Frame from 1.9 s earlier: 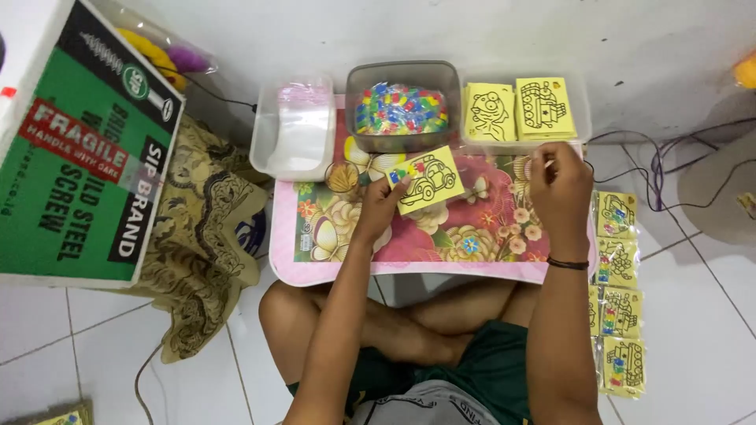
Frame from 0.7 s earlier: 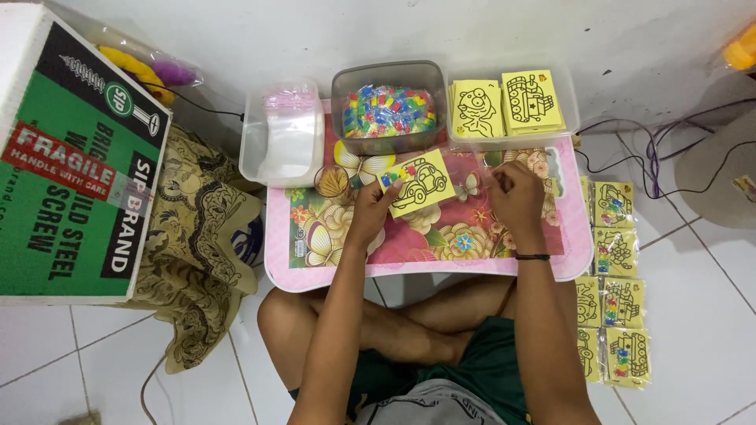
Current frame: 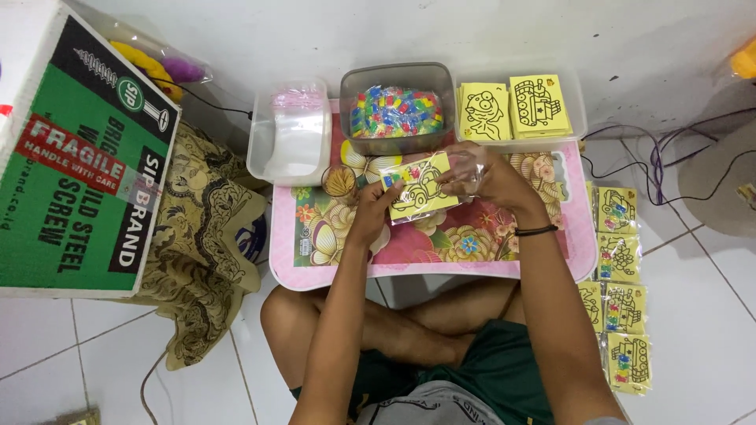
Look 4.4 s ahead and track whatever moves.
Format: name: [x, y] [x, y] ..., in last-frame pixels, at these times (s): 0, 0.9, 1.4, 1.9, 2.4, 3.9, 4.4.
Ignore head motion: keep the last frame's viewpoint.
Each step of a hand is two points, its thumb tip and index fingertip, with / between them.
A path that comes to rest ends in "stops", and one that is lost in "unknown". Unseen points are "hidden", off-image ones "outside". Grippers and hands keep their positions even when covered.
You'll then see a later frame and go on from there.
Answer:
yellow car card in clear sleeve: [422, 187] [415, 181] [422, 202] stops
left hand: [396, 182]/[404, 195] [393, 177]/[396, 194] [406, 193]/[400, 210] [406, 191]/[404, 204] [408, 192]/[407, 205] [412, 205]/[411, 203] [411, 205]/[410, 202]
right hand: [451, 190]/[445, 175] [491, 162]/[463, 148] [448, 207]/[438, 200] [443, 210]/[441, 200] [437, 204]/[439, 196] [449, 196]/[451, 187] [440, 207]/[452, 197]

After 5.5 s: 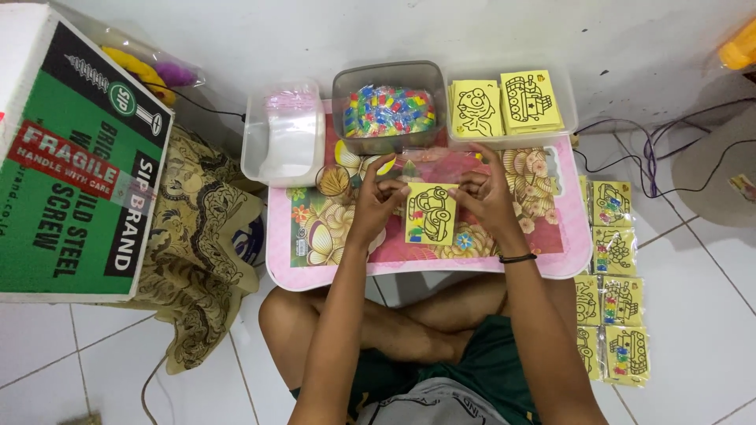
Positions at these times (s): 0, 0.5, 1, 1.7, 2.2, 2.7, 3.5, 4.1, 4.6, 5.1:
yellow car card in clear sleeve: [431, 214] [431, 212] [438, 214] [474, 202] [648, 248] [598, 299] [594, 298] stops
clear plastic sleeve: hidden hidden hidden hidden hidden hidden hidden hidden [301, 150] [335, 126]
left hand: [406, 189]/[393, 156] [411, 188]/[411, 174] [413, 191]/[414, 184] [405, 182]/[411, 181] [414, 184]/[418, 183] [417, 187]/[421, 186] [414, 188]/[419, 186] [409, 195]/[412, 190] [411, 196]/[410, 177] [404, 180]/[411, 175]
right hand: [452, 191]/[474, 142] [451, 194]/[452, 177] [457, 189]/[460, 191] [494, 194]/[492, 187] [670, 254]/[679, 239] [614, 302]/[632, 287] [646, 220]/[663, 209] [322, 144]/[312, 129] [304, 155]/[295, 155] [331, 107]/[332, 100]

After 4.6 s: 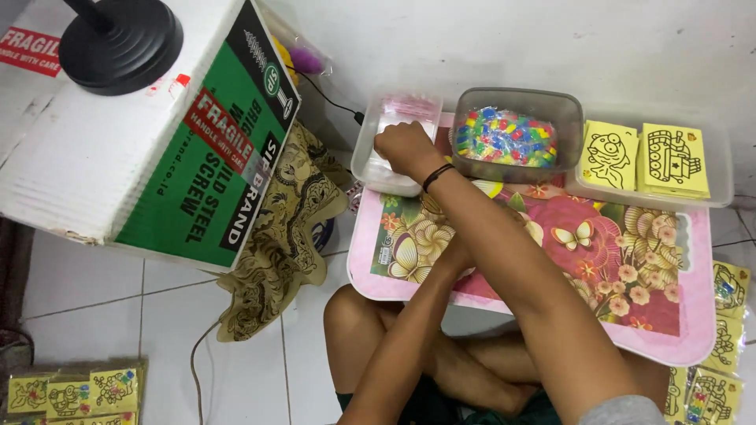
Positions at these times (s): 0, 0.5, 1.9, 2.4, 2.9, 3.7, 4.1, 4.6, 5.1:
clear plastic sleeve: [396, 153] [459, 147] [509, 233] [507, 236] [509, 240] [495, 250] [495, 249] [496, 249] [503, 253]
yellow tank picture card: [673, 157] [673, 157] [673, 157] [673, 157] [655, 152] [573, 196] [551, 218] [557, 223] [547, 233]
left hand: [499, 229]/[502, 208] [503, 214]/[510, 209] [505, 221]/[503, 229] [502, 214]/[501, 227] [506, 214]/[504, 229] [508, 229]/[500, 236] [505, 227]/[494, 242] [504, 226]/[483, 244] [510, 232]/[502, 244]
right hand: [397, 159]/[388, 158] [463, 128]/[463, 121] [530, 224]/[530, 214] [656, 166]/[660, 149] [647, 186]/[647, 164] [614, 200]/[608, 196] [591, 211]/[588, 202] [599, 216]/[591, 210] [579, 220]/[570, 212]

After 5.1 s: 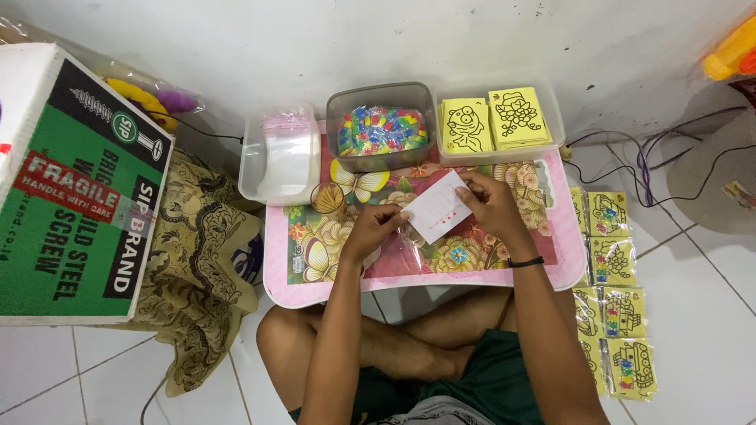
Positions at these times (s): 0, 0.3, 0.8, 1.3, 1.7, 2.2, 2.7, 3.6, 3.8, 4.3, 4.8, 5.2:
clear plastic sleeve: [406, 236] [407, 238] [401, 218] [407, 216] [410, 212] [430, 192] [427, 196] [426, 194] [426, 196] [421, 198] [416, 188] [436, 179]
yellow tank picture card: [438, 207] [442, 216] [461, 205] [457, 193] [451, 189] [425, 193] [420, 196] [416, 195] [414, 197] [407, 201] [400, 191] [423, 186]
left hand: [407, 215]/[404, 228] [409, 224]/[405, 234] [361, 191]/[413, 191] [397, 205]/[406, 198] [402, 206]/[405, 190] [401, 209]/[404, 204] [401, 206]/[403, 196] [403, 213]/[402, 199] [404, 214]/[400, 196] [400, 216]/[396, 191] [395, 206]/[388, 184] [408, 212]/[408, 205]
right hand: [461, 188]/[452, 183] [453, 215]/[446, 186] [482, 216]/[476, 203] [476, 205]/[465, 186] [469, 187]/[485, 165] [460, 184]/[461, 180] [450, 196]/[454, 187] [447, 194]/[449, 191] [445, 195]/[447, 192] [440, 200]/[441, 195] [457, 189]/[473, 160] [461, 189]/[500, 153]

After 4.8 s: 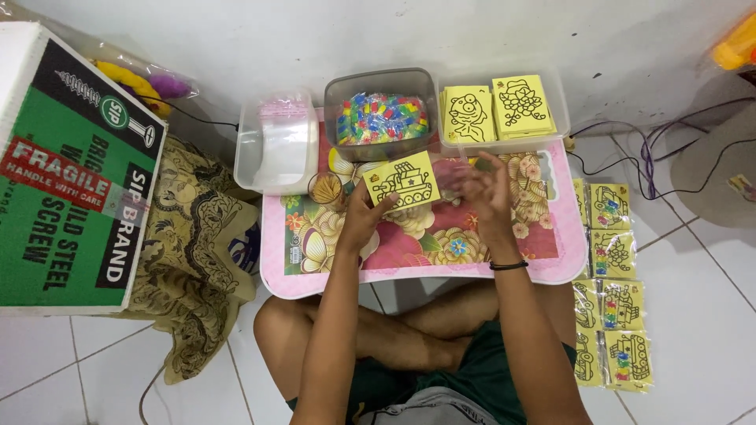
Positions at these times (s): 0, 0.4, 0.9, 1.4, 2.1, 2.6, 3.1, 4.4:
clear plastic sleeve: [417, 179] [438, 171] [423, 204] stops
yellow tank picture card: [402, 183] [425, 178] [417, 217] stops
left hand: [396, 198]/[389, 175] [408, 204]/[409, 197] [405, 205]/[397, 170] [406, 205]/[397, 169] [401, 199]/[393, 167] [400, 198]/[401, 179] [399, 193]/[404, 186] [410, 213]/[407, 212]
right hand: [459, 181]/[476, 152] [463, 181]/[503, 145] [452, 194]/[469, 155] [457, 187]/[478, 155] [444, 199]/[444, 175] [445, 196]/[442, 182] [441, 196]/[444, 188] [447, 193]/[446, 175]

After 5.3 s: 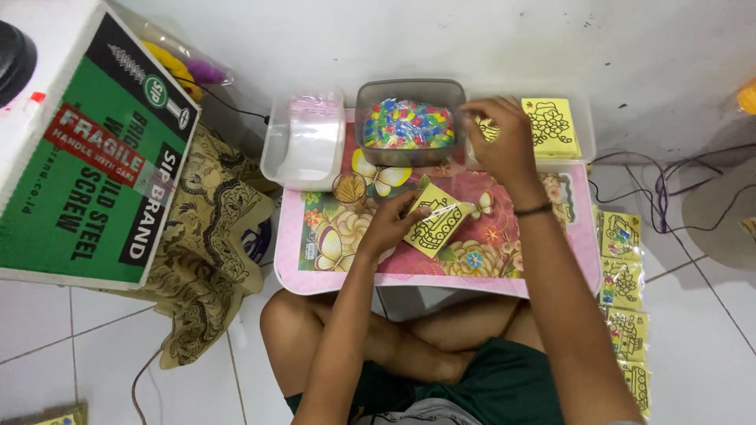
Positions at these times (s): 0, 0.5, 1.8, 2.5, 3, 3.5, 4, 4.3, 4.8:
clear plastic sleeve: [441, 211] [440, 208] [446, 223] [443, 229] [447, 205] [445, 218] stops
yellow tank picture card: [433, 220] [433, 218] [435, 233] [431, 236] [434, 201] [432, 216] stops
small multicolored packet: hidden [416, 120] [465, 196] [434, 224] [443, 193] [426, 204] [420, 205] stops
right hand: [464, 122]/[459, 110] [412, 125]/[414, 114] [476, 192]/[473, 183] [453, 213]/[452, 199] [463, 200]/[464, 187] [442, 208]/[453, 206] [444, 205]/[447, 193] [439, 201]/[447, 192] [440, 200]/[447, 190]

